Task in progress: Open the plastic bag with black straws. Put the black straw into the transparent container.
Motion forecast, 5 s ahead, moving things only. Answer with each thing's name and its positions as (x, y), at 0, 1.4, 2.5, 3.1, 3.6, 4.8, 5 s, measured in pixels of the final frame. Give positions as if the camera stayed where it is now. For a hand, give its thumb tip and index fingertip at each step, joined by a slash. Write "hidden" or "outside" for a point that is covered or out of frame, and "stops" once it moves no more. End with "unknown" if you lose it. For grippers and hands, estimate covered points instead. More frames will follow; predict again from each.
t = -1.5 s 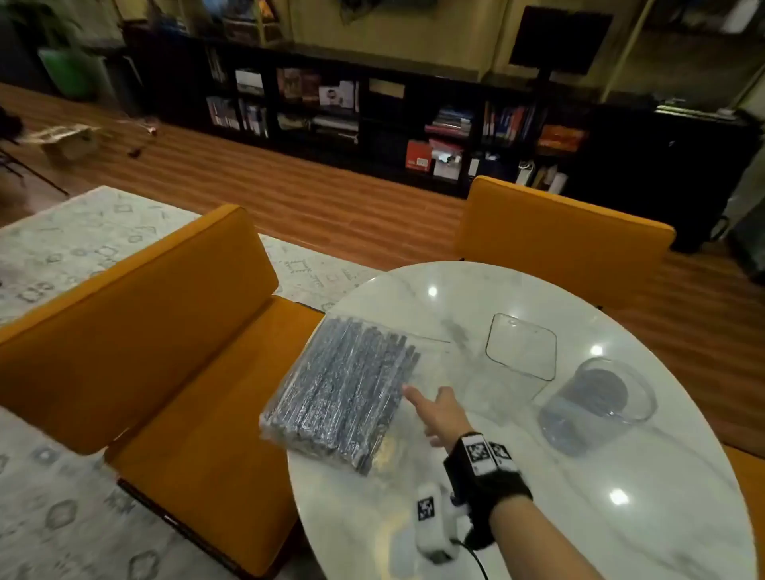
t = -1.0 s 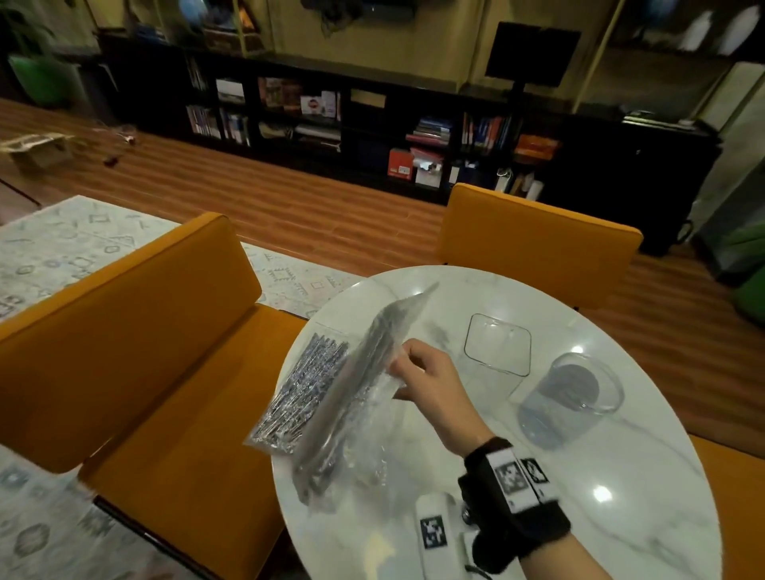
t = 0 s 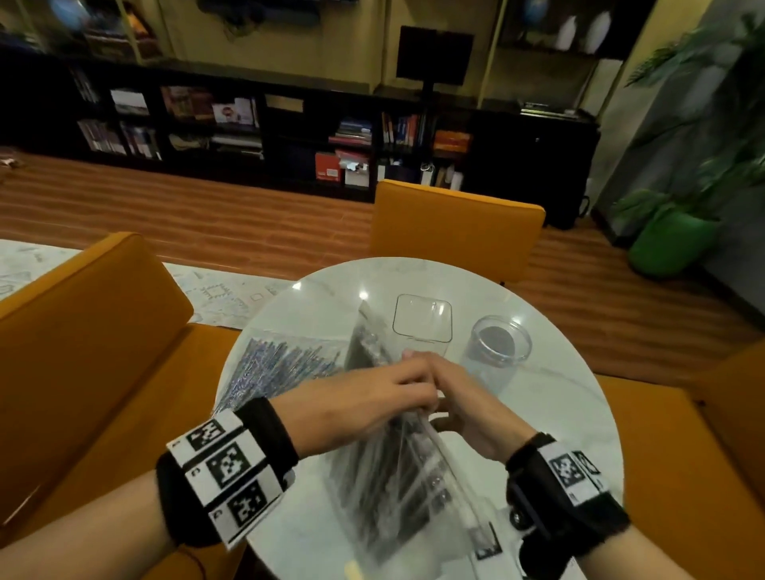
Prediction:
clear plastic bag for black straws: (394, 460) (389, 454) (394, 411) (404, 404) (417, 424) (403, 457) (414, 445)
left hand: (419, 406)/(429, 417) (400, 336)/(399, 335) (332, 358)/(362, 349) (359, 406)/(352, 329) (384, 415)/(373, 313) (376, 450)/(376, 356) (389, 448)/(405, 376)
right hand: (406, 349)/(390, 373) (403, 349)/(404, 356) (466, 376)/(453, 367) (449, 428)/(440, 394) (486, 396)/(473, 383) (464, 449)/(459, 378) (476, 452)/(450, 389)

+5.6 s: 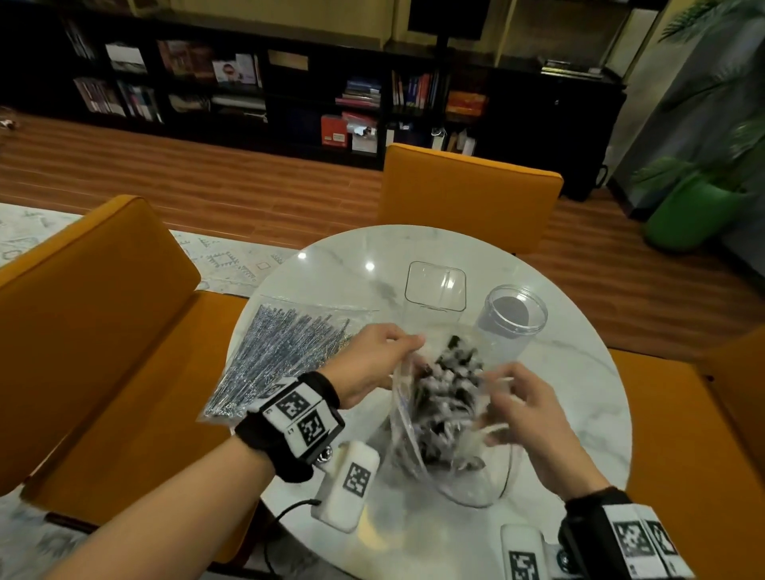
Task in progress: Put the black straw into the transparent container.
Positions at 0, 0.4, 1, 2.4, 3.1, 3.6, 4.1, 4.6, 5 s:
clear plastic bag for black straws: (447, 419) (441, 406) (442, 375) (390, 378) (381, 355) (380, 357) (378, 372) (385, 382) (399, 376)
bunch of black straws: hidden hidden hidden (423, 349) (509, 178) (452, 279) (435, 278) stops
bunch of black straws: hidden hidden hidden hidden hidden hidden hidden (430, 350) (453, 333)
left hand: (422, 334)/(418, 351) (405, 361)/(389, 367) (442, 425)/(410, 342) (402, 397)/(382, 352) (382, 362)/(349, 310) (375, 361)/(348, 330) (382, 378)/(369, 349) (382, 387)/(367, 353) (382, 378)/(374, 308)
right hand: (486, 385)/(479, 382) (493, 370)/(480, 383) (472, 401)/(475, 355) (413, 352)/(415, 338) (533, 121)/(543, 111) (446, 246)/(460, 243) (389, 348)/(408, 302) (415, 333)/(420, 331) (457, 290)/(471, 285)

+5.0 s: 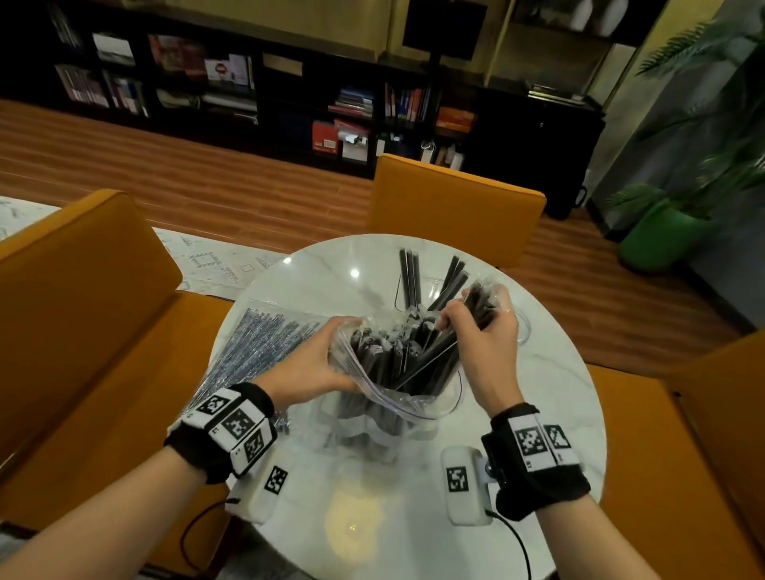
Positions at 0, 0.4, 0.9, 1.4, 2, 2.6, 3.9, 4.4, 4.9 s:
clear plastic bag for black straws: (388, 385) (381, 386) (373, 372) (370, 379) (369, 408) (376, 391) (367, 389) (365, 384) (365, 381)
bunch of black straws: (445, 344) (555, 156) (426, 271) (434, 285) (434, 285) (434, 285) hidden hidden hidden
bunch of black straws: hidden hidden hidden hidden (380, 373) (432, 351) (432, 270) hidden hidden
left hand: (372, 387)/(366, 317) (360, 384)/(355, 319) (353, 386)/(347, 319) (348, 378)/(340, 319) (351, 399)/(360, 353) (345, 397)/(357, 339) (340, 390)/(337, 333) (342, 385)/(336, 334) (342, 383)/(337, 329)
right hand: (449, 303)/(463, 299) (583, 91)/(602, 84) (418, 241)/(441, 238) (451, 237)/(451, 221) (360, 386)/(372, 355) (426, 326)/(432, 317) (425, 235)/(434, 179) (386, 279)/(390, 258) (437, 227)/(445, 232)

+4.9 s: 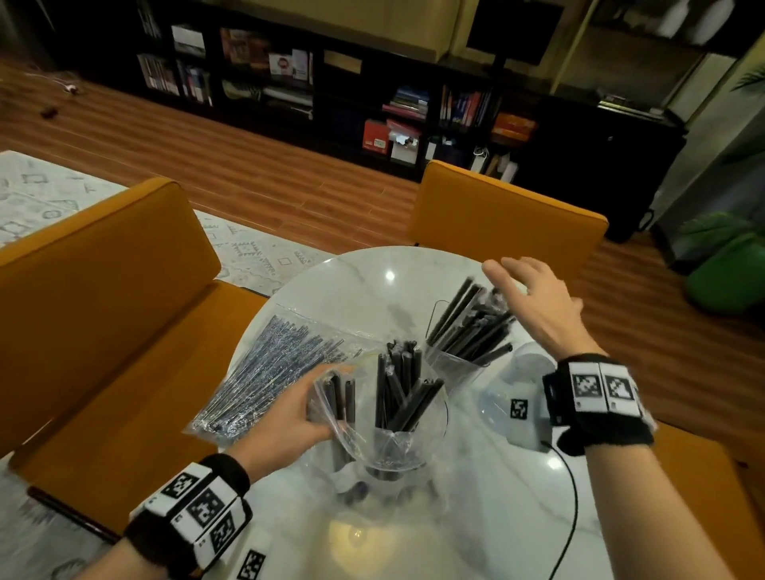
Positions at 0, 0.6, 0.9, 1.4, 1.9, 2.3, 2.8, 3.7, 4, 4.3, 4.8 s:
clear plastic bag for black straws: (382, 428) (384, 429) (380, 432) (378, 447) (391, 426) (400, 419) (382, 432) (372, 436) stops
bunch of black straws: hidden hidden (410, 389) (420, 402) (434, 392) (476, 376) (639, 230) (453, 335) (458, 331) (448, 329) (455, 333)
left hand: (356, 426)/(358, 365) (360, 427)/(361, 367) (359, 427)/(362, 372) (353, 439)/(366, 382) (371, 434)/(374, 376) (373, 428)/(374, 366) (344, 430)/(359, 380) (330, 428)/(336, 375) (328, 422)/(331, 370) (329, 420)/(332, 368) (330, 416)/(334, 369)
right hand: (485, 263)/(492, 265) (469, 293)/(485, 270) (415, 388)/(441, 356) (394, 408)/(401, 407) (411, 391)/(417, 383) (472, 336)/(466, 333) (653, 181)/(667, 172) (425, 310)/(430, 293) (440, 347)/(495, 277) (432, 288)/(441, 275) (439, 280)/(457, 259)

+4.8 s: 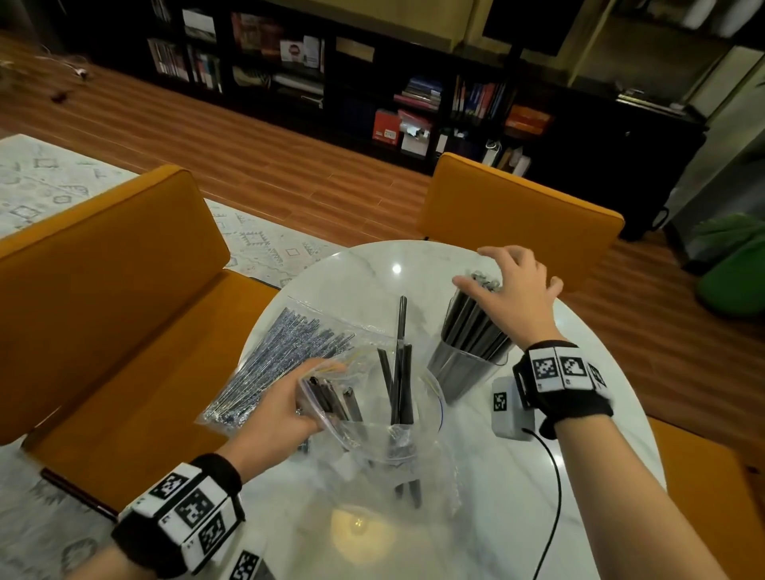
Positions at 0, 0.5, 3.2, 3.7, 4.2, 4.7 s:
clear plastic bag for black straws: (382, 431) (378, 428) (391, 484) stops
right hand: (457, 278)/(476, 256) (372, 370)/(405, 347) unknown

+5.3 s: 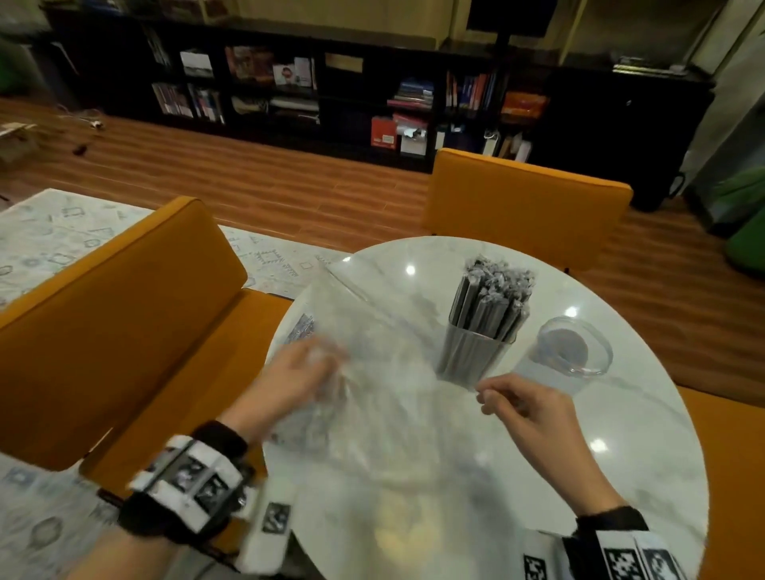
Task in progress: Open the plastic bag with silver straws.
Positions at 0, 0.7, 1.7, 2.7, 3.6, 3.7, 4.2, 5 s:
clear plastic bag for black straws: (371, 371) (315, 269) (348, 334) stops
plastic bag of silver straws: (301, 389) (331, 409) (520, 471) outside outside outside outside (558, 485)
left hand: (333, 355)/(350, 353) (284, 238)/(292, 243) (475, 403)/(477, 364) (690, 473)/(645, 455) (602, 428)/(621, 437) (625, 440)/(638, 408) (549, 449)/(604, 431) (472, 422)/(472, 335)
right hand: (485, 395)/(473, 394) (392, 416)/(385, 409) (597, 463)/(602, 479) (646, 487)/(638, 503) (601, 445)/(599, 456) (615, 426)/(606, 443) (581, 463)/(577, 437) (632, 515)/(617, 483)

